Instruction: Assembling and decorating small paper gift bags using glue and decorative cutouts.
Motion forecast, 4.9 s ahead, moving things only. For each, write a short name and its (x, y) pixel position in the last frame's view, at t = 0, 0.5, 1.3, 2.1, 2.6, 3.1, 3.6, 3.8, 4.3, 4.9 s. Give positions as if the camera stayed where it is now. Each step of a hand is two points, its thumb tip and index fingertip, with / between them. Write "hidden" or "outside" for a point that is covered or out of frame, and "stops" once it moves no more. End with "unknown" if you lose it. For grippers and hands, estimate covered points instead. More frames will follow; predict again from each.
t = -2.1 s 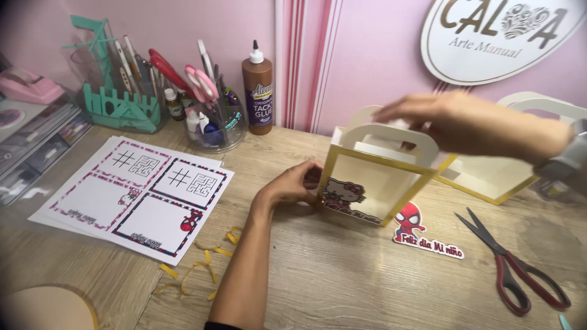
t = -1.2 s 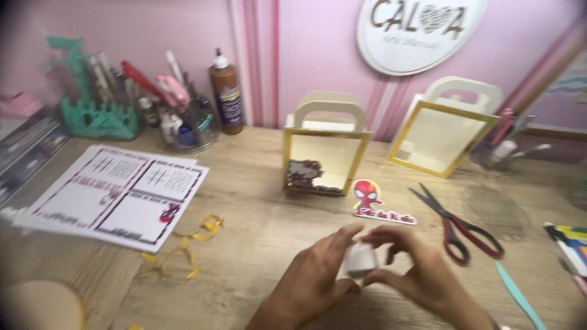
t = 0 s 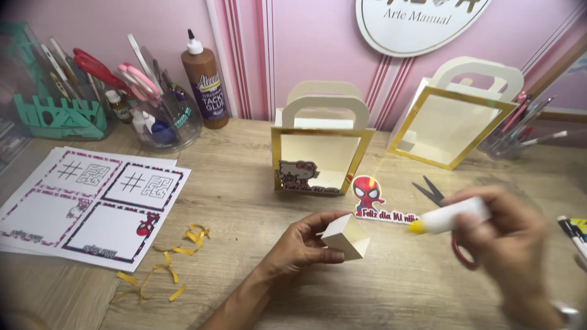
small white paper cube box: (346, 237) (345, 238) (347, 240) (353, 248) stops
small white glue bottle with yellow tip: (449, 217) (398, 250) (397, 249) (395, 248) (393, 246) (395, 240) (396, 241) (400, 233) (401, 231) (404, 229)
left hand: (341, 260)/(348, 215) (343, 262)/(349, 213) (346, 263)/(352, 215) (350, 271)/(358, 223) stops
right hand: (459, 213)/(453, 205) (400, 249)/(401, 240) (399, 248)/(402, 239) (397, 248)/(400, 236) (395, 246)/(396, 234) (400, 240)/(401, 230) (400, 241)/(402, 230) (403, 234)/(407, 225) (402, 232)/(406, 224) (406, 228)/(410, 223)

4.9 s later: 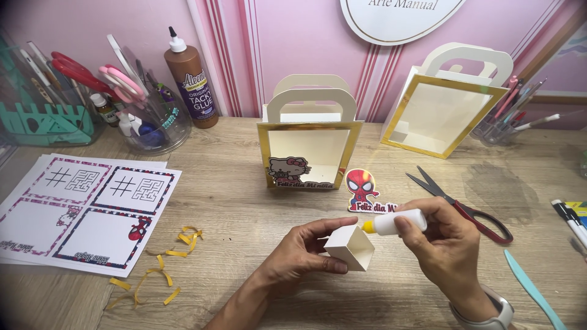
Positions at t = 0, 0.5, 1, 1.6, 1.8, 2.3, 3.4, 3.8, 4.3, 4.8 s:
small white paper cube box: (349, 248) (345, 242) (339, 236) (339, 237) (339, 236) (339, 235) (335, 236) (330, 228) (344, 239) (414, 234)
small white glue bottle with yellow tip: (395, 223) (398, 225) (399, 229) (393, 242) (396, 238) (394, 244) (545, 114) (517, 115) (501, 124) (501, 124)
left hand: (345, 272)/(353, 221) (342, 268)/(350, 216) (337, 262)/(343, 210) (337, 261)/(343, 209) (337, 260)/(342, 208) (337, 261)/(342, 208) (333, 259)/(329, 204) (326, 244)/(328, 197) (343, 260)/(346, 199) (286, 138)/(261, 105)
right hand: (399, 221)/(402, 216) (400, 221)/(403, 217) (401, 223)/(404, 221) (394, 238)/(395, 233) (398, 235)/(398, 228) (395, 243)/(397, 234) (535, 107)/(558, 108) (508, 107)/(525, 109) (413, 220)/(404, 171) (440, 249)/(403, 194)

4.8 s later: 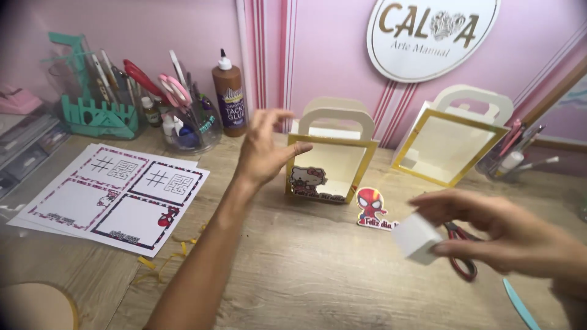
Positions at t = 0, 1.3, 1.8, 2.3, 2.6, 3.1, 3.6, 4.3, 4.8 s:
Hello Kitty gift bag with gold-framed window: (328, 162) (325, 220) (329, 217) (348, 211) stops
left hand: (311, 148)/(292, 117) (295, 207)/(291, 196) (292, 211)/(282, 140) (299, 246)/(316, 193) (297, 241)/(313, 191) stops
right hand: (440, 253)/(410, 204) (345, 223)/(341, 215) (332, 230)/(333, 229) (325, 209)/(325, 225) (330, 202)/(329, 220) (344, 226)/(345, 241) (344, 228)/(346, 242) (345, 221)/(351, 231) (347, 212)/(355, 219)

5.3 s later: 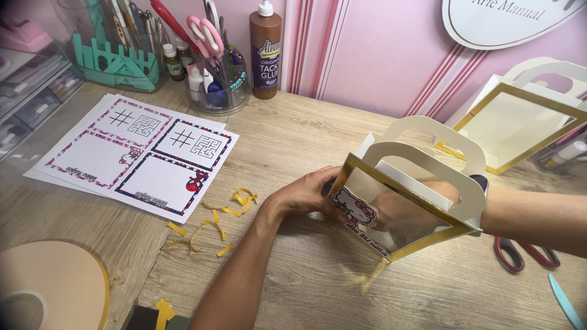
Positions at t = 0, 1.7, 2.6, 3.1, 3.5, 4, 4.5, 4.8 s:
Hello Kitty gift bag with gold-framed window: (402, 201) (413, 195) (378, 94) (373, 86) stops
plain cream gift bag with gold-framed window: (514, 120) (514, 120) (514, 120) (514, 120) (524, 119) (424, 233) stops
left hand: (344, 227)/(358, 182) (344, 227)/(364, 178) (340, 143)/(326, 107) (340, 133)/(326, 90) (327, 147)/(310, 123) (343, 264)/(360, 222) (334, 256)/(358, 215) (334, 254)/(359, 214)
right hand: (388, 188)/(401, 193) (390, 195)/(371, 185) outside (555, 169)/outside (540, 160)/(564, 124) (463, 274)/(459, 219) (462, 257)/(429, 250) (400, 230)/(375, 218)

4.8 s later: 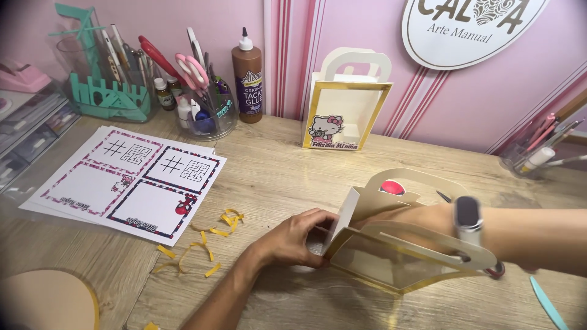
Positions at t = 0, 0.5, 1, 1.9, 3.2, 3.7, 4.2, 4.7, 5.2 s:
plain cream gift bag with gold-framed window: (399, 240) (401, 235) (398, 233) (398, 235) (351, 166) stops
small white paper cube box: hidden hidden hidden hidden (388, 260) (378, 236) (386, 244) (389, 253) (389, 253)
small white glue bottle with yellow tip: (537, 159) (537, 159) (537, 159) (537, 159) (537, 159) (545, 155) (483, 220) (437, 244) (440, 242)
left hand: (319, 266)/(341, 225) (326, 263)/(339, 221) (324, 263)/(338, 222) (321, 264)/(336, 223) (406, 292)/(395, 230) (391, 257)/(385, 219) (388, 261)/(388, 226) (395, 270)/(397, 235) (395, 268)/(397, 233)
right hand: (382, 239)/(360, 228) (383, 244)/(363, 229) (398, 245)/(387, 235) (387, 244)/(388, 235) (408, 270)/(408, 232) (531, 149)/(552, 159) (487, 217)/(482, 210) (438, 242)/(435, 234) (439, 240)/(434, 233)

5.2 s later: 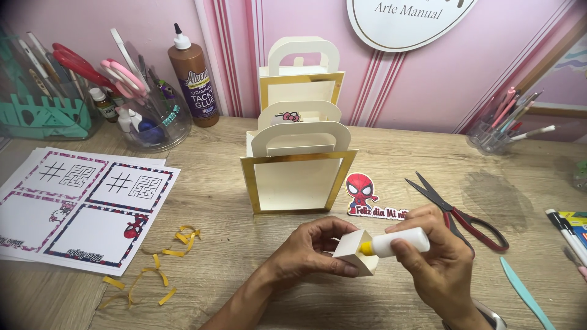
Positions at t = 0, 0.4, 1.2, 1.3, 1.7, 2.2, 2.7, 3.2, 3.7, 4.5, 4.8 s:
small white paper cube box: (355, 253) (355, 253) (356, 253) (356, 253) (358, 254) (357, 254) (355, 250) (352, 246) (351, 243) stops
small white glue bottle with yellow tip: (396, 243) (396, 242) (397, 236) (399, 234) (404, 227) (404, 225) (406, 226) (410, 229) (410, 232) (405, 244) (403, 251)
left hand: (352, 276)/(356, 235) (352, 275)/(355, 235) (351, 277)/(355, 235) (351, 276)/(355, 235) (352, 278)/(356, 237) (352, 277)/(355, 237) (350, 274)/(354, 234) (347, 270)/(350, 230) (346, 268)/(349, 227) stops
right hand: (394, 242)/(390, 234) (395, 242)/(391, 233) (398, 234)/(394, 226) (398, 232)/(394, 225) (403, 224)/(401, 222) (403, 221)/(402, 218) (406, 221)/(406, 222) (408, 222)/(409, 224) (412, 224)/(411, 225) (402, 237)/(401, 239) (401, 244)/(398, 243)

